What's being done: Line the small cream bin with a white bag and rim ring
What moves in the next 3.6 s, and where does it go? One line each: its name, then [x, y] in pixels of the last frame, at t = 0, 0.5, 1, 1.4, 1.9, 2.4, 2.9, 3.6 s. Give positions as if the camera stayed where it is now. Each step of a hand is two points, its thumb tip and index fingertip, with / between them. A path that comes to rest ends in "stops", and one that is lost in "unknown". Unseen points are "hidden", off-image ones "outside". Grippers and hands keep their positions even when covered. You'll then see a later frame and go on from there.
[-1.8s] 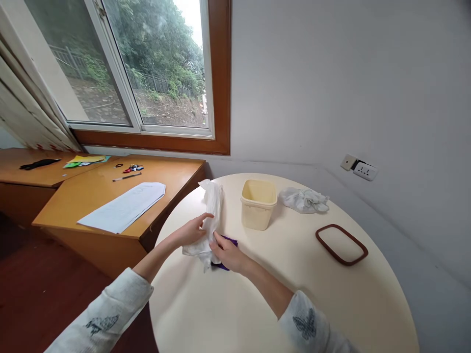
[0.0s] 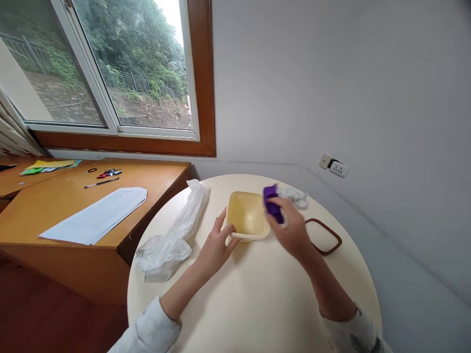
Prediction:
purple cloth: [273, 204] [237, 234] [238, 237] [235, 238] [233, 225] [236, 236] [239, 249] [240, 248]
small cream bin: [247, 216] [247, 225] [249, 238] [250, 242] [249, 237] [253, 240] [251, 237] [255, 238]
left hand: [238, 236]/[238, 237] [238, 253]/[237, 230] [241, 263]/[240, 224] [242, 269]/[237, 222] [242, 266]/[230, 216] [240, 265]/[234, 221] [242, 264]/[234, 220] [245, 264]/[240, 221]
right hand: [271, 216]/[271, 203] [255, 252]/[250, 252] [256, 258]/[248, 256] [243, 249]/[238, 247] [236, 244]/[228, 228] unknown

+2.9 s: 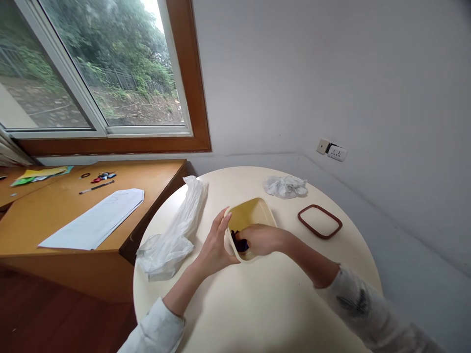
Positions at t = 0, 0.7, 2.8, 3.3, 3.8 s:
left hand: [243, 256]/[231, 214] [246, 256]/[237, 213] [250, 249]/[226, 212] stops
right hand: [251, 250]/[246, 253] [245, 245]/[245, 248] [249, 243]/[248, 246] [247, 239]/[248, 242] [257, 240]/[249, 246]

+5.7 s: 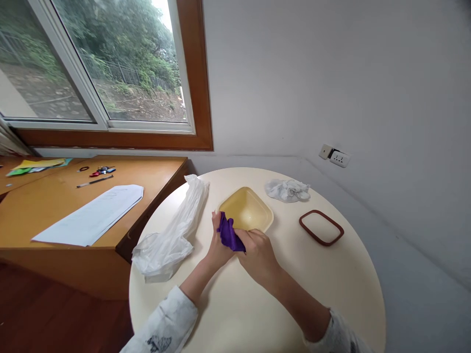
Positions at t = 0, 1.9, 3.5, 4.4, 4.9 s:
purple cloth: [230, 234] [250, 244] hidden [245, 253] [243, 212]
small cream bin: [245, 215] [251, 223] [252, 225] [251, 221] [248, 222]
left hand: [243, 239]/[216, 214] [243, 253]/[229, 204] [247, 249]/[231, 210] [244, 240]/[230, 208] [245, 244]/[226, 206]
right hand: [243, 243]/[232, 234] [265, 266]/[260, 251] unknown

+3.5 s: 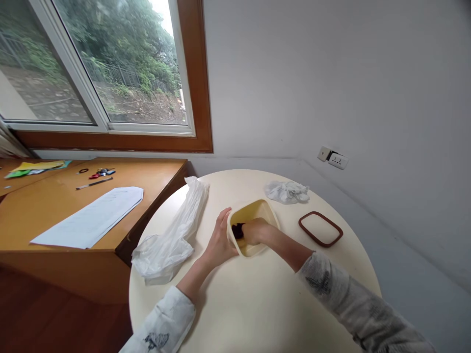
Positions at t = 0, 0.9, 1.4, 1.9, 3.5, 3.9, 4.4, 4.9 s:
purple cloth: hidden [246, 254] [243, 213] [232, 215] [284, 225] [289, 235] [284, 236] [282, 239]
small cream bin: [252, 227] [252, 223] [249, 224] [251, 224] [240, 203] [242, 194] stops
left hand: [248, 251]/[232, 211] [245, 242]/[231, 210] [246, 246]/[227, 208] [244, 246]/[228, 209] [248, 212]/[217, 191] [253, 203]/[221, 186] [252, 203]/[223, 186] [248, 220]/[244, 215]

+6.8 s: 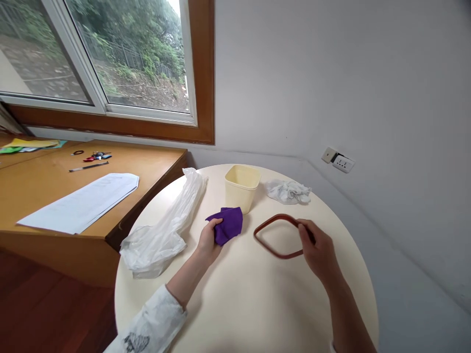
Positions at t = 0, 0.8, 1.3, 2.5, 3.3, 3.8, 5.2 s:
purple cloth: [227, 225] [241, 239] [237, 233] [243, 240] [244, 237] [244, 239] [250, 251]
brown rim ring: [282, 236] [251, 258] [258, 241] [259, 257] [261, 239] [265, 246] [320, 221]
left hand: [225, 221]/[226, 216] [241, 222]/[251, 222] [233, 218]/[242, 213] [248, 227]/[253, 225] [242, 227]/[245, 220] [245, 227]/[249, 224] [250, 242]/[252, 238]
right hand: [299, 227]/[294, 226] [265, 230]/[265, 242] [276, 226]/[274, 237] [267, 232]/[267, 243] [283, 227]/[278, 238] [281, 224]/[276, 229] [306, 224]/[302, 226]

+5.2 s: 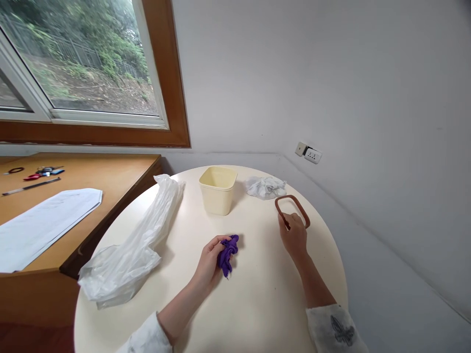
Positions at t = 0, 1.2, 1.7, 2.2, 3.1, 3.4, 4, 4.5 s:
purple cloth: [229, 254] [227, 250] [228, 244] [235, 245] [276, 216] [283, 218] [280, 219] [286, 221]
left hand: [228, 245]/[230, 241] [223, 240]/[224, 236] [224, 235]/[224, 240] [224, 236]/[224, 242] [229, 241]/[228, 244] [229, 242]/[229, 245] [203, 227]/[206, 228] [162, 247]/[157, 220]
right hand: [282, 217]/[279, 219] [240, 232]/[241, 243] [237, 234]/[236, 237] [240, 230]/[239, 238] [282, 208]/[278, 208] [291, 211]/[294, 208] [276, 219]/[273, 212] [263, 226]/[257, 221]

